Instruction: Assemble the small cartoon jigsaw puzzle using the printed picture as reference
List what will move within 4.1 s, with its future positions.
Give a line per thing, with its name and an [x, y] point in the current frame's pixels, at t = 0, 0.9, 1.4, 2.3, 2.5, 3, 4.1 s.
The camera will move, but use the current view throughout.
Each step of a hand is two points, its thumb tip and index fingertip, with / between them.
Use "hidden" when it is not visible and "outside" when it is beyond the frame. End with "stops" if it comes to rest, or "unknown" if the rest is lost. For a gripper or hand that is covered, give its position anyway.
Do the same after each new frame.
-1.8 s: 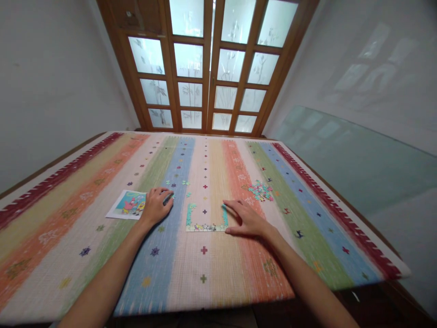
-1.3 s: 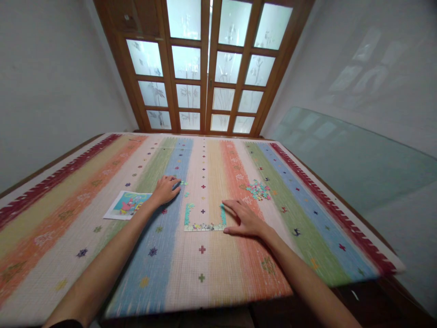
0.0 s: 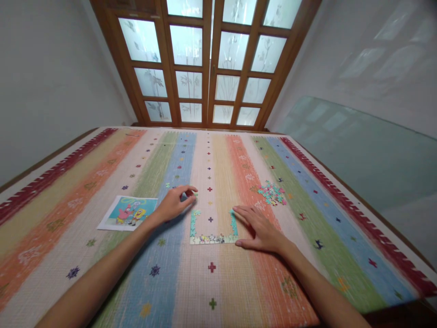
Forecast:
turquoise puzzle piece: [196, 193] [200, 214] stops
left hand: [193, 197]/[196, 193] [199, 216]/[201, 214] [198, 222]/[203, 221] [198, 220]/[202, 221] [199, 220]/[202, 220] [199, 220]/[202, 220] [167, 215]/[162, 212]

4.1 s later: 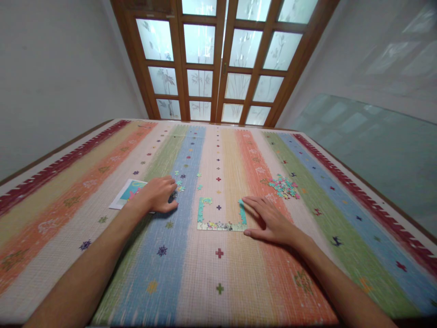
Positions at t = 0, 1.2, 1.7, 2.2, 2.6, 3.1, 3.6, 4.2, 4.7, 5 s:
turquoise puzzle piece: [199, 175] [199, 175] [199, 175] [198, 179] [196, 183] [200, 187] [213, 200] stops
left hand: [175, 201]/[170, 198] [200, 189]/[200, 179] [199, 187]/[199, 183] [199, 185]/[196, 187] [194, 185]/[193, 183] [197, 187]/[197, 187] [212, 201]/[212, 201] [207, 208]/[211, 207] stops

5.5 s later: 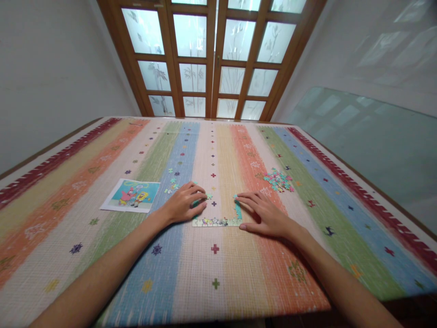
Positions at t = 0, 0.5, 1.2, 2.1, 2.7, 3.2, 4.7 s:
left hand: [206, 204]/[207, 203] [205, 202]/[207, 202] [203, 201]/[205, 197] [203, 204]/[206, 205] [202, 205]/[210, 204] [203, 204]/[208, 203] [172, 192]/[174, 186]

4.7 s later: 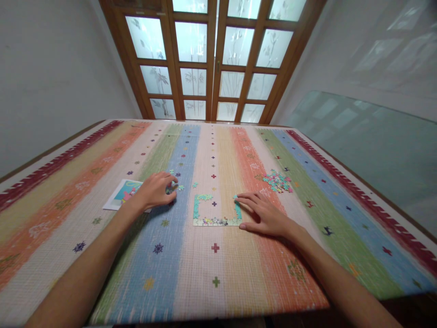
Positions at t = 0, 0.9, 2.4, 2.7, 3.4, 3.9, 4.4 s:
turquoise puzzle piece: [175, 186] [175, 189] [202, 195] [209, 196] [208, 198] [211, 198] [213, 198]
left hand: [174, 193]/[175, 187] [173, 192]/[175, 190] [202, 195]/[202, 195] [206, 198]/[208, 197] [193, 191]/[195, 190] [170, 194]/[174, 190] [179, 191]/[180, 190]
right hand: [240, 227]/[234, 202] [241, 227]/[234, 202] [233, 211]/[226, 198] [214, 210]/[209, 198] [208, 207]/[209, 202] [207, 205]/[207, 208] [220, 203]/[219, 206]

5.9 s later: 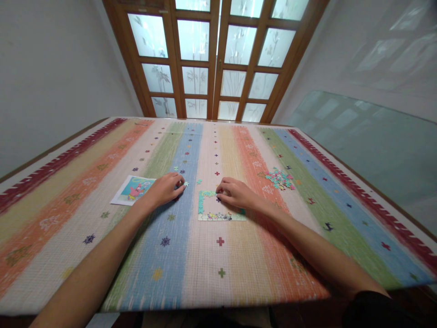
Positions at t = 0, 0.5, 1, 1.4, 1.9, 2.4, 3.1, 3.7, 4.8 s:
turquoise puzzle piece: [186, 184] [188, 186] [197, 190] [207, 192] [211, 193] [214, 192] [223, 193] stops
left hand: [184, 186]/[182, 188] [185, 188]/[184, 187] [193, 191]/[193, 192] [204, 194]/[202, 192] [209, 196]/[208, 194] [209, 194]/[209, 191] [201, 195]/[202, 194] stops
right hand: [219, 195]/[218, 196] [221, 195]/[218, 196] [222, 193]/[216, 192] [216, 194]/[213, 192] [217, 194]/[215, 195] [219, 193]/[218, 196] [227, 194]/[225, 197] [223, 195]/[222, 197] [239, 188]/[234, 189]

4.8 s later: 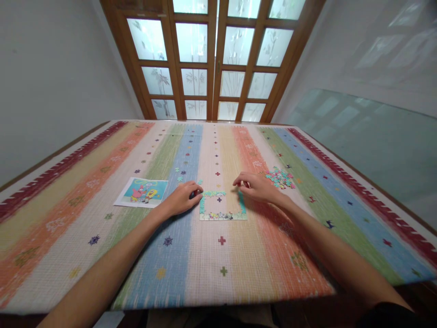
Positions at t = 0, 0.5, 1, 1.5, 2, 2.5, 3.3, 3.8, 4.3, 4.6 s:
left hand: [202, 196]/[202, 197] [200, 192]/[200, 192] [176, 180]/[176, 174] [176, 180]/[178, 175] [176, 178]/[178, 169] [177, 179]/[178, 170] [184, 185]/[179, 181] [181, 185]/[176, 183] [184, 182]/[182, 182] [184, 189]/[186, 179]
right hand: [240, 187]/[235, 189] [244, 198]/[239, 193] stops

